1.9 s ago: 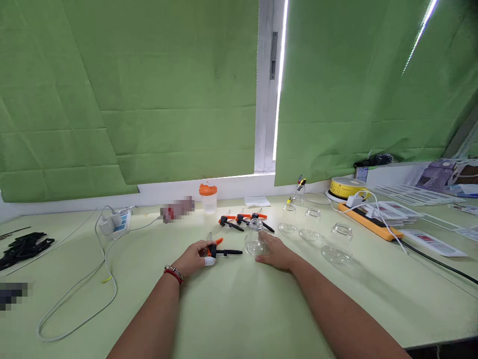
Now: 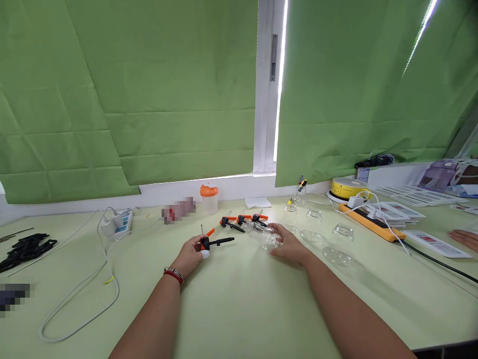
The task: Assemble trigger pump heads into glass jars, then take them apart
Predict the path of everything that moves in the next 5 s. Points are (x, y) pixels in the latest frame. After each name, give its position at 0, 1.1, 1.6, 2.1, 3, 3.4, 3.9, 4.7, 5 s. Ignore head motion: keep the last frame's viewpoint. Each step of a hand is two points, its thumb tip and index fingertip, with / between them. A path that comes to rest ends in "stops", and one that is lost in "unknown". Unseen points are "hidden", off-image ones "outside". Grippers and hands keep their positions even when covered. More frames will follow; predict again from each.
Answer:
black and orange trigger pump head: (212, 241) (217, 245) (223, 247) (225, 247) (228, 250) stops
clear glass jar: (264, 236) (257, 243) (250, 247) (247, 249) stops
left hand: (211, 252)/(211, 238) (214, 256)/(216, 240) (220, 259)/(222, 242) (223, 260)/(225, 243) (226, 261)/(229, 244) (228, 260)/(230, 242) (230, 254)/(232, 244) stops
right hand: (272, 252)/(267, 226) (268, 253)/(263, 229) (263, 257)/(256, 233) (260, 259)/(253, 234) (257, 260)/(252, 234) (259, 260)/(252, 234) (259, 261)/(252, 235) (259, 249)/(253, 235) (260, 239)/(253, 236)

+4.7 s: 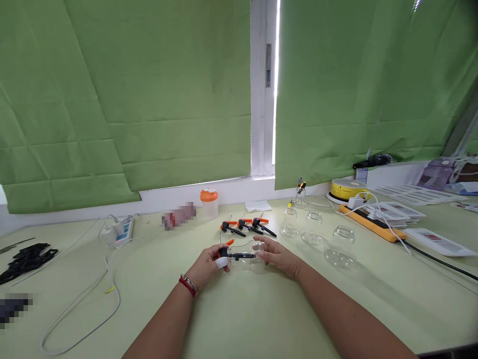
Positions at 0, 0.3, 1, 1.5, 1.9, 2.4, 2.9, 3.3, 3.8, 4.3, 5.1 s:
right hand: (260, 253)/(254, 239) (261, 243)/(254, 240) (259, 256)/(254, 235) (260, 244)/(253, 242) (261, 240)/(254, 243) (260, 254)/(255, 234) (260, 245)/(253, 243) (261, 241)/(252, 241) (258, 252)/(253, 235) (261, 240)/(252, 249) (260, 241)/(252, 248)

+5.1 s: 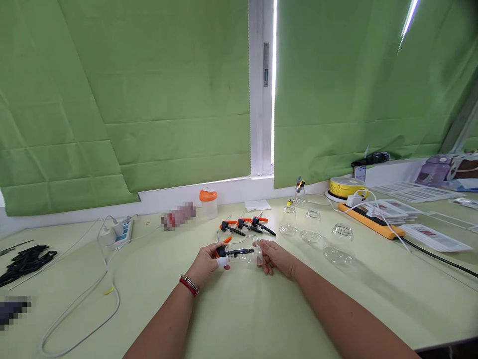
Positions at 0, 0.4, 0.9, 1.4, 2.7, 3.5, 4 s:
right hand: (260, 240)/(252, 248) (258, 255)/(253, 232) (258, 244)/(251, 245) (257, 254)/(253, 233) (258, 247)/(252, 239) (258, 254)/(252, 235) (257, 246)/(253, 233)

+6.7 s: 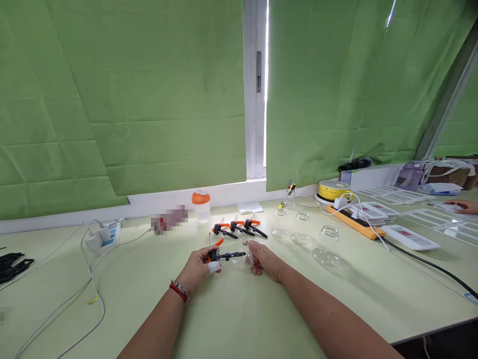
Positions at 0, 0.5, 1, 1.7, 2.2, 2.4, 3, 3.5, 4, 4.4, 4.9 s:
black and orange trigger pump head: (221, 254) (218, 254) (220, 254) (220, 251) (200, 235) (198, 230) (197, 219) stops
clear glass jar: (237, 255) (235, 254) (236, 254) (227, 267) (203, 251) (200, 245) (200, 233) stops
black and orange trigger pump head: (223, 229) (223, 229) (223, 229) (223, 229) (223, 229) (223, 229) (223, 229) (220, 248) (217, 267) (217, 267) (211, 266)
clear glass jar: (280, 223) (280, 223) (280, 223) (280, 223) (280, 223) (280, 223) (280, 223) (280, 223) (280, 223) (280, 223) (264, 248)
left hand: (222, 265)/(223, 250) (220, 263)/(220, 249) (221, 263)/(221, 249) (225, 257)/(220, 237) (208, 251)/(198, 239) (202, 244)/(198, 238) (200, 239)/(196, 234) (203, 238)/(192, 229) unknown
right hand: (249, 242)/(241, 244) (247, 255)/(244, 234) (247, 250)/(243, 236) (234, 282)/(231, 262) (233, 279)/(229, 265) (233, 278)/(229, 264) (229, 251)/(228, 242) (239, 267)/(230, 262) (255, 240)/(253, 227) (272, 221)/(278, 208) (259, 248)/(267, 232)

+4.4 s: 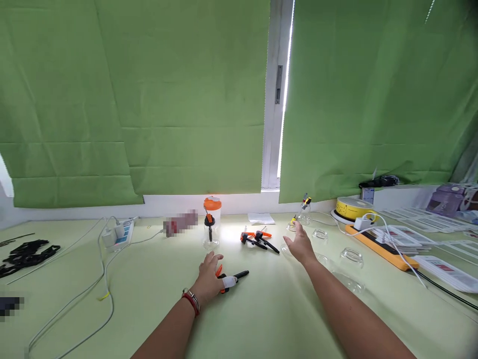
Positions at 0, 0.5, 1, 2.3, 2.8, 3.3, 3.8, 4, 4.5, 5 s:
black and orange trigger pump head: (226, 278) (221, 276) (222, 274) (231, 268) (237, 270) (237, 272) (238, 274) (238, 275) (234, 274) (233, 273)
clear glass jar: (291, 240) (276, 263) hidden (262, 270) (257, 273) (256, 275) (256, 276) (256, 276) (253, 276) (251, 275)
left hand: (233, 279)/(224, 258) (221, 293)/(224, 265) (217, 290)/(223, 267) (228, 279)/(228, 264) (236, 283)/(234, 267) (238, 280)/(236, 267) (240, 284)/(241, 270) (241, 286)/(241, 270) (238, 284)/(239, 268) (235, 284)/(236, 267)
right hand: (286, 235)/(293, 221) (271, 264)/(281, 246) unknown

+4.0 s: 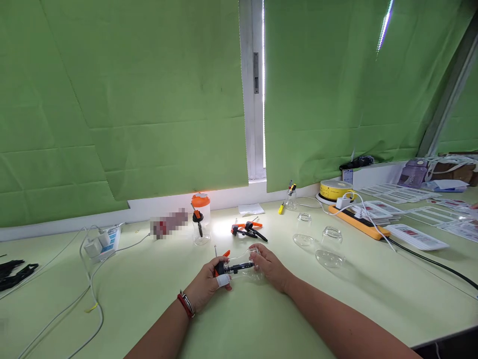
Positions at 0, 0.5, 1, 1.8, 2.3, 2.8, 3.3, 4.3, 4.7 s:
right hand: (251, 252)/(248, 251) (255, 264)/(247, 247) (256, 268)/(248, 246) (255, 263)/(248, 256) (256, 269)/(249, 249) (255, 267)/(248, 248) (254, 263)/(247, 247) (256, 255)/(246, 257) (256, 251)/(245, 257)

